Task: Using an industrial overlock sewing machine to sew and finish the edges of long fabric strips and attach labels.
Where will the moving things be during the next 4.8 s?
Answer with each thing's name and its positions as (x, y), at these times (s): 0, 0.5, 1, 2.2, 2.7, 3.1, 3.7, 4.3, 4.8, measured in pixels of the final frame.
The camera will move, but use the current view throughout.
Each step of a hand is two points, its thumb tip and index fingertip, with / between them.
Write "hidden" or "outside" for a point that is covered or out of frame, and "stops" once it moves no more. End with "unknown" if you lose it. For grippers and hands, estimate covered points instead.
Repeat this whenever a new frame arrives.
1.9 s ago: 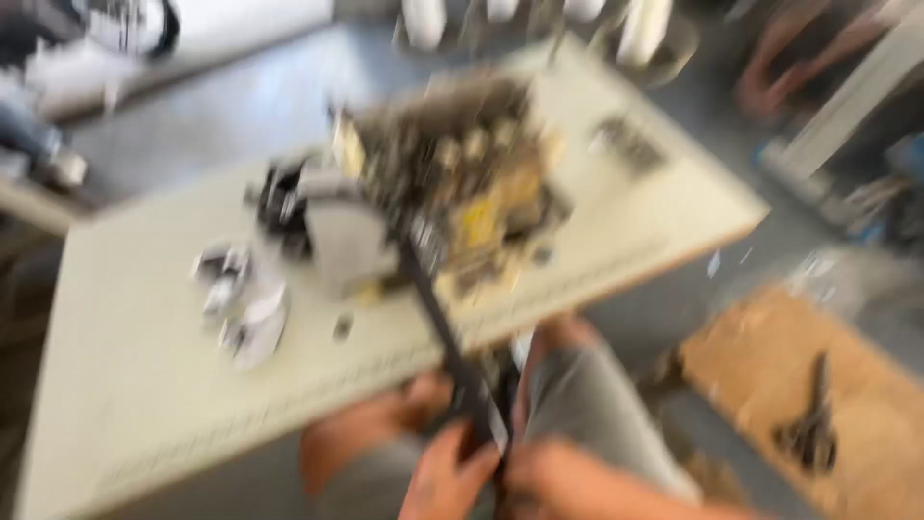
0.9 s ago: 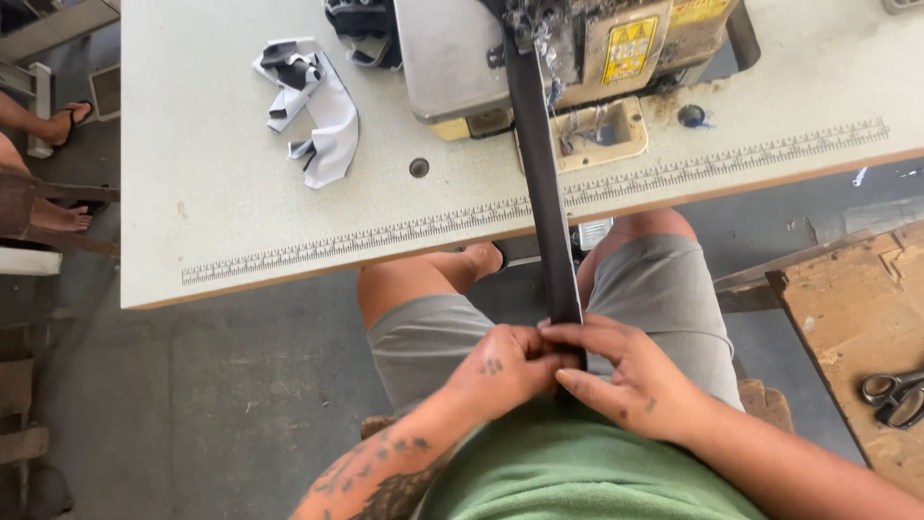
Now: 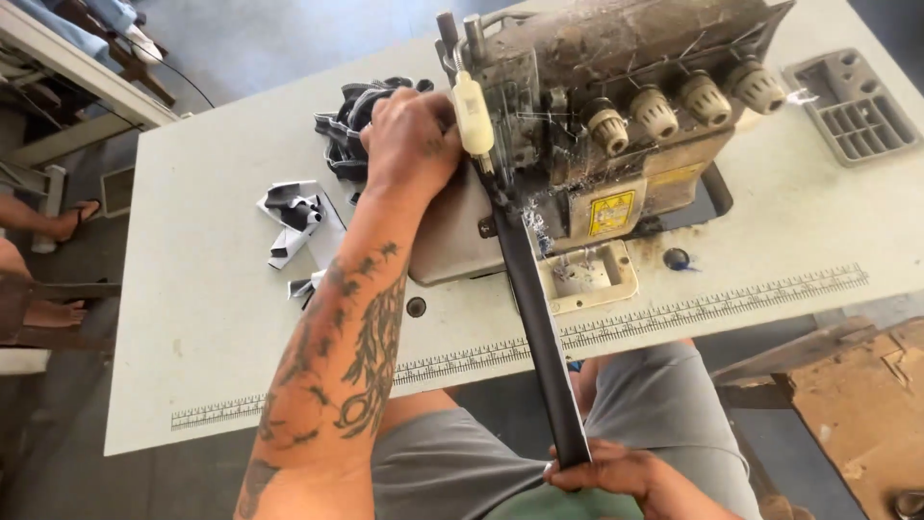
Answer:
black and white fabric strip: (537, 318) (508, 252) (492, 252) (535, 407) (539, 404) (540, 407) (542, 406) (548, 374) (528, 293)
left hand: (457, 127)/(463, 129) (409, 63)/(408, 72) (335, 123)/(318, 109) (581, 497)/outside (580, 515)/outside (578, 516)/outside (518, 293)/(530, 313) (475, 150)/(465, 144) unknown
right hand: (551, 481)/(550, 458) (543, 382)/(510, 367) (527, 346)/(501, 316) outside/(577, 426) outside/(579, 447) outside/(536, 513) outside outside (577, 457)/(542, 457)

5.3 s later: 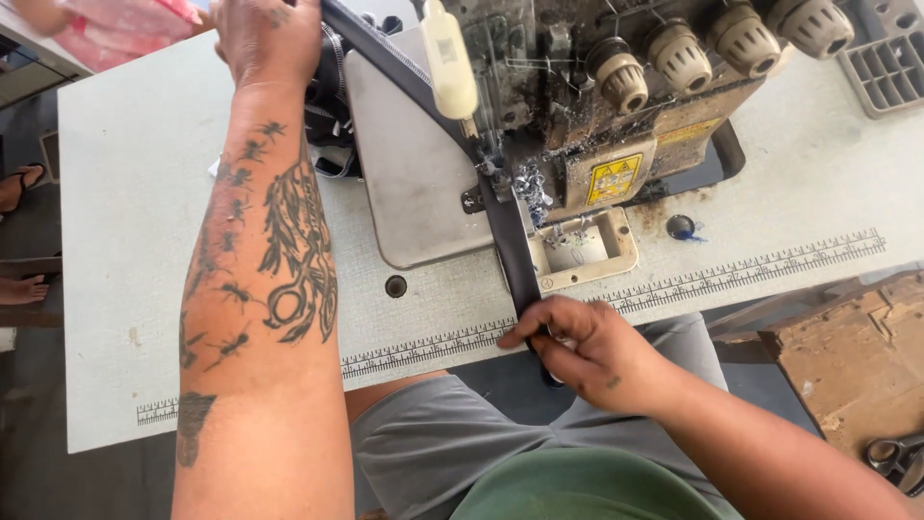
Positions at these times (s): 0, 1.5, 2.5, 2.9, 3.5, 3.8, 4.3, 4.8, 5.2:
black and white fabric strip: (505, 231) (402, 144) stops
black and white fabric strip: (252, 178) (252, 178) (212, 210) (182, 233) (395, 386) (500, 460) (530, 424) (636, 452) (560, 390)
right hand: (542, 344)/(515, 340) (580, 278)/(587, 240) (550, 293)/(546, 259) (330, 369)/(350, 262) outside/(390, 421) (529, 511)/(498, 434) (538, 490)/(538, 485) outside/(592, 464) (526, 479)/(516, 471)

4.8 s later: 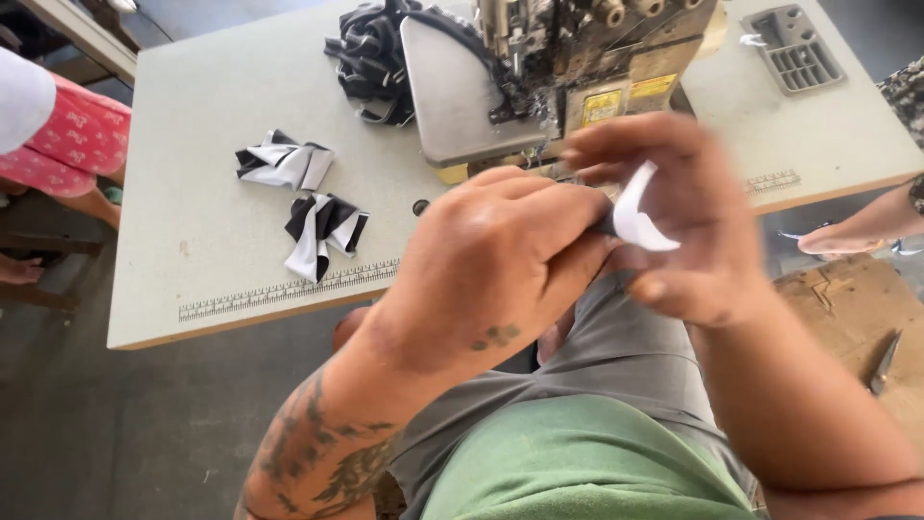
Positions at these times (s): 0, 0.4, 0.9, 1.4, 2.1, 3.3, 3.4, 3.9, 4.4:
black and white fabric strip: (624, 217) (585, 226) (576, 221) (534, 203) (536, 196) (537, 225) (537, 239) (535, 237) (542, 228)
left hand: (611, 232)/(585, 239) (618, 166)/(583, 169) (572, 131)/(553, 156) (518, 119)/(508, 129) (514, 130)/(515, 118) (547, 312)/(526, 297) (552, 333)/(533, 322) (557, 340)/(556, 358) (568, 370)/(555, 388)
right hand: (628, 288)/(600, 153) (543, 273)/(534, 279) (557, 285)/(549, 290) (534, 278)/(526, 292) (532, 271)/(520, 289) (554, 328)/(549, 338) (559, 354)/(555, 359) (597, 359)/(590, 337) (578, 369)/(546, 334)

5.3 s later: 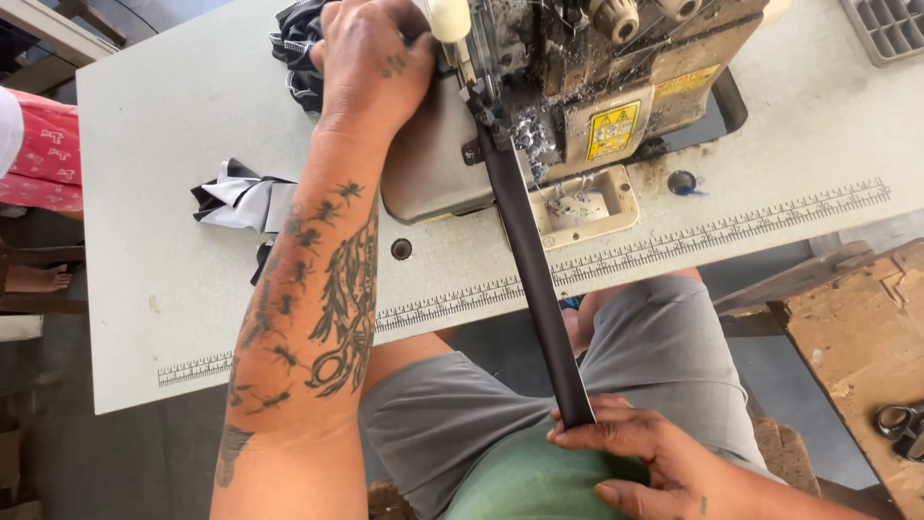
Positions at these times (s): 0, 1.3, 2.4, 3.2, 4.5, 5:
black and white fabric strip: (534, 274) (515, 223) (540, 275) (543, 285) (525, 166) (535, 230)
left hand: (434, 38)/(433, 43) (290, 160)/(294, 171) (581, 415)/(576, 426) (467, 234)/(463, 236) outside (530, 334)/(516, 314)
right hand: (601, 485)/(550, 438) (546, 353)/(525, 320) (583, 491)/(576, 481) (603, 505)/(563, 457) (533, 250)/(514, 233) (562, 385)/(541, 359)

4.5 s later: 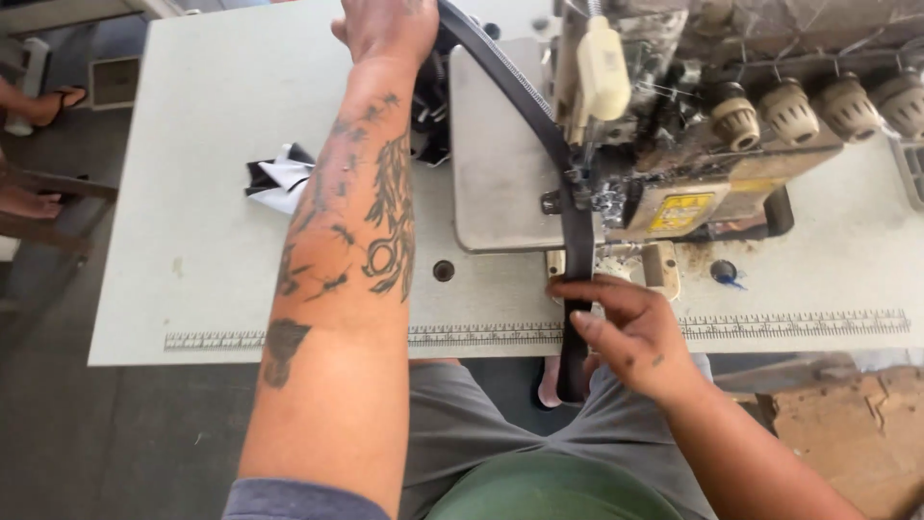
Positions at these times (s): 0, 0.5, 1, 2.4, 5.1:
black and white fabric strip: (576, 231) (581, 304) (567, 345) (585, 381) (493, 94)
left hand: outside (554, 396)/(542, 372) (566, 446)/(550, 470) (592, 514)/outside unknown
right hand: (576, 317)/(556, 294) (572, 451)/(555, 420) (581, 518)/(580, 504) outside/(563, 491) (626, 348)/(629, 303)

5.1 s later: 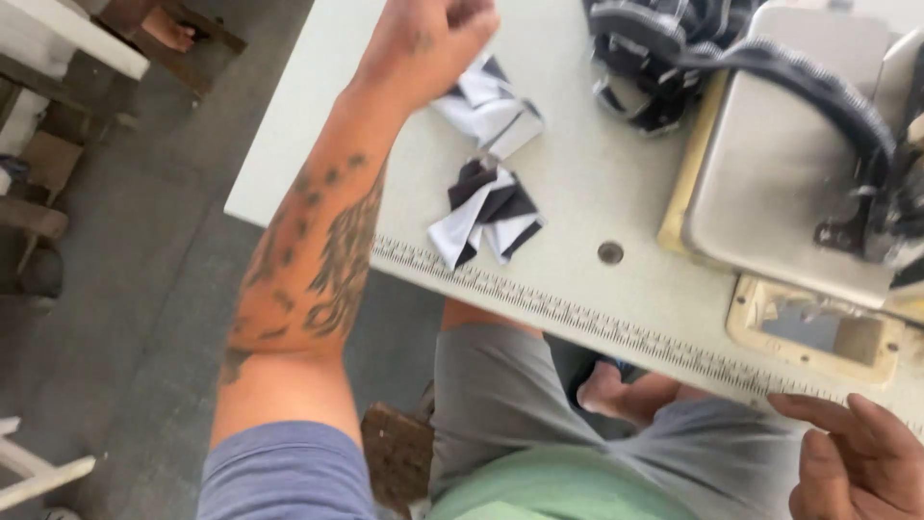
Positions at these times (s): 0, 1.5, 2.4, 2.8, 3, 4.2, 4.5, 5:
black and white fabric strip: (484, 214) (702, 445) (681, 458) (701, 436) (686, 425) (706, 394) (722, 411) (804, 495)
right hand: (815, 442)/(843, 396) (634, 510)/(635, 483) outside outside/(835, 501) outside outside outside outside/(916, 515)

